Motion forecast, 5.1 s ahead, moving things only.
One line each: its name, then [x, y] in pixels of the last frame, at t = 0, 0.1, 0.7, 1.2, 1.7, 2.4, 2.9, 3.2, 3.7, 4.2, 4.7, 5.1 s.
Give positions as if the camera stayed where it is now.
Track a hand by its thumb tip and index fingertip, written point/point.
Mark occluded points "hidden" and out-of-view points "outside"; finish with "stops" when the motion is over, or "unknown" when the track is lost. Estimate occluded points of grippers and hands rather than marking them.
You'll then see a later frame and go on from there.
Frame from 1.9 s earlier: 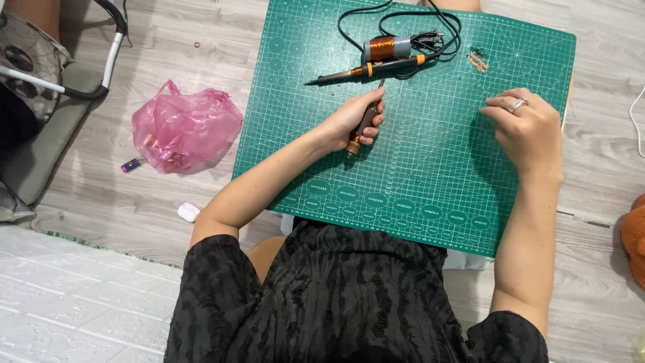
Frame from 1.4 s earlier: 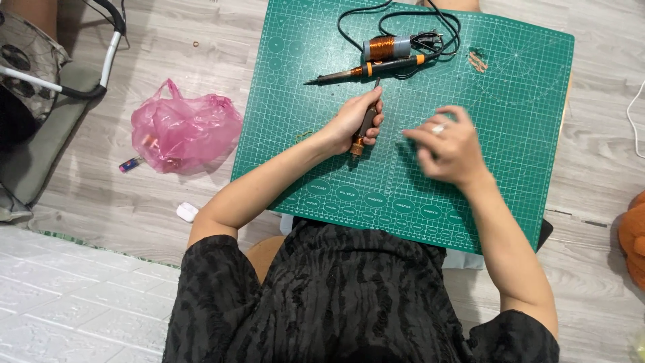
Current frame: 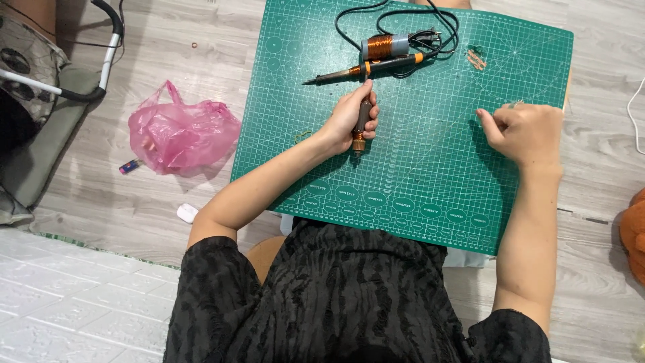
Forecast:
dark-handled screwdriver wrapped with copper wire: [363, 116] [363, 116] [363, 117] [363, 116] [362, 113] [357, 111] [362, 115] [364, 117] [366, 120] [374, 129] [376, 134] [378, 134]
left hand: [369, 82]/[374, 101] [370, 82]/[373, 103] [370, 82]/[374, 102] [368, 79]/[373, 102] [364, 77]/[371, 99] [348, 75]/[360, 92] [369, 82]/[373, 102] [375, 83]/[376, 107] [378, 87]/[377, 110] [393, 113]/[382, 130] [396, 129]/[387, 136] [395, 128]/[387, 135]
right hand: [488, 105]/[504, 133] [492, 104]/[506, 132] [490, 95]/[488, 101] [391, 142]/[393, 149] [393, 153]/[386, 161] [383, 176]/[374, 177] [467, 124]/[479, 130] [514, 102]/[517, 119] [513, 98]/[516, 82] [511, 94]/[509, 111] [441, 130]/[457, 151] [405, 135]/[411, 141]

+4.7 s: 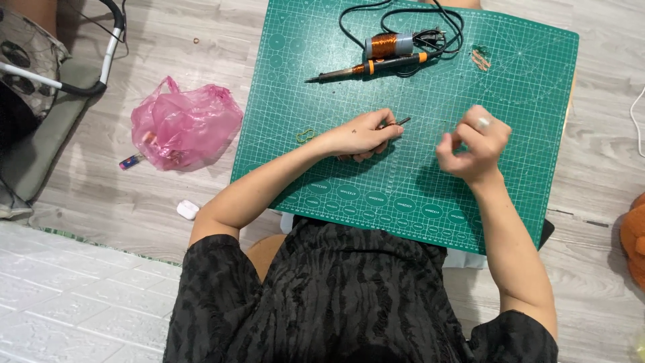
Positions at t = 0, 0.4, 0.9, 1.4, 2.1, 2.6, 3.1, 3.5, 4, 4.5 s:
dark-handled screwdriver wrapped with copper wire: [379, 133] [380, 133] [383, 131] [389, 141] [393, 151] [391, 147] [387, 136] [386, 135] [389, 142] [389, 141]
left hand: [398, 128]/[390, 135] [398, 127]/[390, 134] [399, 127]/[392, 130] [407, 143]/[399, 141] [409, 160]/[407, 151] [406, 151]/[409, 143] [404, 135]/[408, 128] [404, 130]/[408, 124] [410, 139]/[411, 137] [409, 140]/[410, 138]
right hand: [444, 130]/[460, 152] [408, 134]/[413, 140] [407, 134]/[404, 141] [419, 140]/[403, 139] [424, 129]/[424, 126] [426, 127]/[426, 130] [430, 128]/[424, 133] [428, 137]/[414, 139] [427, 143]/[415, 141] [420, 137]/[414, 132]

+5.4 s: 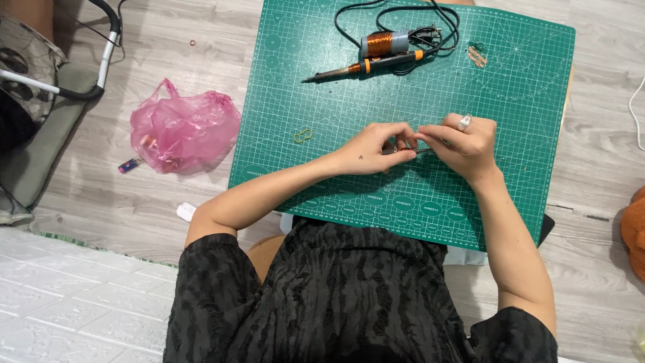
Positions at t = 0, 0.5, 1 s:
left hand: [410, 154]/[414, 146] [409, 140]/[411, 137] [406, 137]/[406, 135]

